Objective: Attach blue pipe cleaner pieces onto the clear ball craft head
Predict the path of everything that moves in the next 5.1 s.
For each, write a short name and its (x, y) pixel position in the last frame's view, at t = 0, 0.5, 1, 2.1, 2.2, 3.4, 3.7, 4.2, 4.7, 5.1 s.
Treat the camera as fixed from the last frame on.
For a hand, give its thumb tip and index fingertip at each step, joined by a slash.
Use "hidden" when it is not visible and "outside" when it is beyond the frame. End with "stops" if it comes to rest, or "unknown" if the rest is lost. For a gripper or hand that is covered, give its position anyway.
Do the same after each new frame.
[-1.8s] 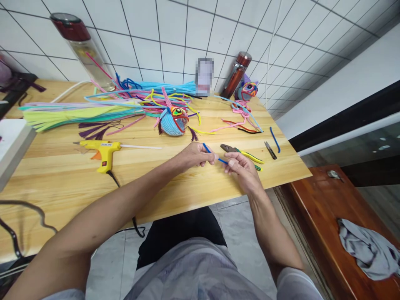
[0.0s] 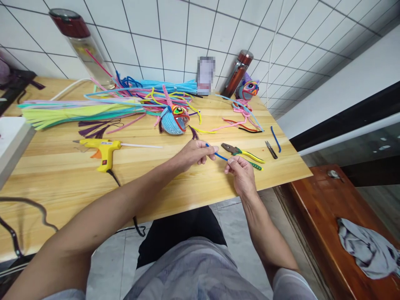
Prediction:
short dark blue pipe cleaner: (217, 155) (220, 161) (220, 160) (214, 157) (215, 157) (218, 165) (219, 163) (219, 164) (222, 160) (221, 161)
left hand: (219, 149)/(214, 157) (222, 156)/(214, 164) (223, 150)/(217, 159) (220, 162)/(215, 168) (221, 159)/(216, 166) (215, 166)/(210, 172) (215, 164)/(213, 168) (214, 165)/(213, 169) (216, 161)/(215, 165) (216, 161)/(214, 166)
right hand: (226, 158)/(229, 164) (230, 162)/(235, 167) (232, 161)/(235, 167) (221, 161)/(223, 169) (223, 162)/(226, 170) (219, 166)/(220, 168) (219, 161)/(220, 166) (220, 162)/(219, 164) (224, 160)/(224, 164) (221, 162)/(220, 165)

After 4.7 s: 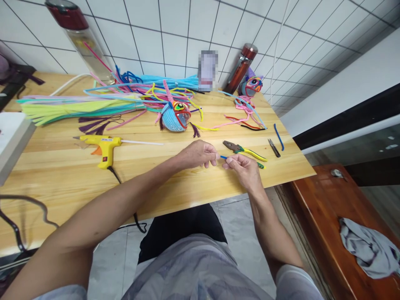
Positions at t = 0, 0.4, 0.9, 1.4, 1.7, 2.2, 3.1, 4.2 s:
short dark blue pipe cleaner: (223, 157) (222, 158) (224, 155) (222, 154) (223, 152) (222, 150) (223, 149) (215, 157)
left hand: (217, 159)/(216, 162) (217, 159)/(215, 164) (218, 154)/(215, 161) (218, 155)/(216, 162) (218, 151)/(216, 159) (218, 148)/(216, 156) (219, 148)/(218, 154) (220, 156)/(217, 160)
right hand: (225, 157)/(225, 162) (222, 160)/(221, 163) (226, 154)/(223, 160) (222, 153)/(221, 159) (224, 151)/(223, 157) (225, 150)/(224, 156) (231, 149)/(226, 156) (227, 156)/(228, 161)

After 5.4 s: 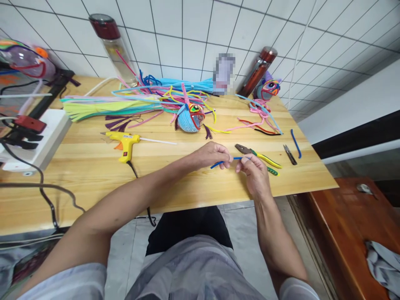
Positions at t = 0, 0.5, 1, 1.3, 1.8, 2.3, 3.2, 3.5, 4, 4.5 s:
short dark blue pipe cleaner: (227, 160) (230, 160) (238, 157) (234, 161) (228, 160) (226, 155) (198, 139) stops
left hand: (230, 160)/(229, 164) (233, 160)/(231, 165) (234, 155)/(231, 161) (233, 160)/(229, 166) (225, 162)/(222, 168) (225, 155)/(223, 159) (202, 144)/(200, 137) (195, 145)/(194, 138) (198, 143)/(196, 150) (197, 140)/(197, 147)
right hand: (240, 159)/(240, 162) (242, 157)/(245, 165) (248, 157)/(249, 167) (236, 162)/(235, 161) (228, 163)/(230, 165) (228, 156)/(229, 160) (202, 138)/(206, 142) (201, 140)/(204, 144) stops

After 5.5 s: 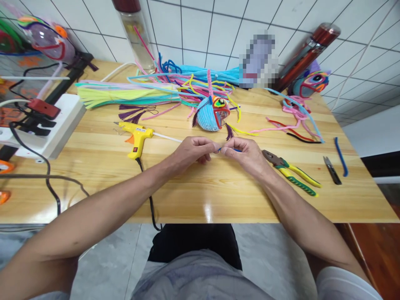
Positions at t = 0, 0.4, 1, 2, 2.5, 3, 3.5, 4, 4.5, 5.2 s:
short dark blue pipe cleaner: (224, 148) (222, 150) (221, 149) (221, 146) (218, 148) (217, 143) (216, 142) (219, 144) (220, 141) (223, 138)
left hand: (220, 146)/(216, 153) (221, 152)/(216, 156) (218, 151)/(215, 155) (218, 147)/(213, 152) (217, 151)/(215, 155) (218, 141)/(213, 149) (216, 141)/(212, 149) (217, 141)/(213, 150) (216, 136)/(213, 146) (215, 133)/(213, 143)
right hand: (220, 150)/(223, 154) (221, 148)/(224, 151) (221, 148)/(224, 152) (225, 147)/(227, 151) (225, 149)/(225, 149) (225, 149)/(227, 151) (224, 147)/(224, 147) (225, 146)/(225, 149) (225, 145)/(227, 150) (226, 143)/(230, 147)

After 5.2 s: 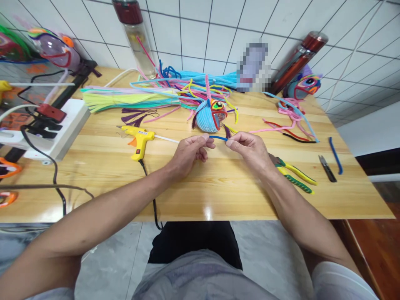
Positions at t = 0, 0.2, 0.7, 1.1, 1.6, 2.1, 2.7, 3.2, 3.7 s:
short dark blue pipe cleaner: (221, 138) (222, 139) (224, 144) (225, 141) (235, 130) (236, 129) (224, 139) (222, 144) (221, 145)
clear ball craft head with light blue wrapping: (211, 116) (211, 116) (211, 116) (211, 116) (211, 116) (211, 117) (208, 132) stops
left hand: (213, 133)/(212, 144) (214, 135)/(210, 142) (218, 140)/(216, 149) (215, 140)/(211, 133) (217, 137)/(202, 99) (218, 133)/(204, 104) (216, 150)/(207, 116) (216, 151)/(206, 118) (214, 140)/(205, 118)
right hand: (224, 142)/(228, 147) (222, 144)/(226, 148) (221, 145)/(222, 148) (222, 145)/(223, 146) (232, 134)/(233, 134) (233, 133)/(234, 133) (226, 142)/(221, 141) (224, 145)/(216, 142) (221, 147)/(215, 145)

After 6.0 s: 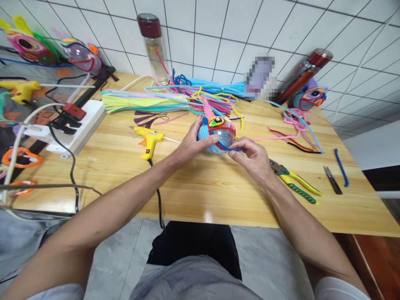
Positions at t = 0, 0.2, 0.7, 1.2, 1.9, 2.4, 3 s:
short dark blue pipe cleaner: (228, 149) (229, 149) (232, 143) (232, 142) (253, 89) (252, 54) (247, 103)
clear ball craft head with light blue wrapping: (217, 134) (217, 135) (217, 132) (217, 131) (230, 78) (234, 57) (231, 89)
left hand: (218, 137)/(214, 121) (217, 135)/(215, 119) (214, 131)/(212, 117) (215, 132)/(212, 115) (230, 66)/(220, 63) (232, 36)/(226, 40) (226, 79)/(217, 80)
right hand: (228, 152)/(228, 150) (228, 152)/(229, 149) (238, 145)/(237, 145) (243, 139)/(245, 145) (257, 109)/(260, 100) (259, 96)/(263, 86) (242, 134)/(244, 127)

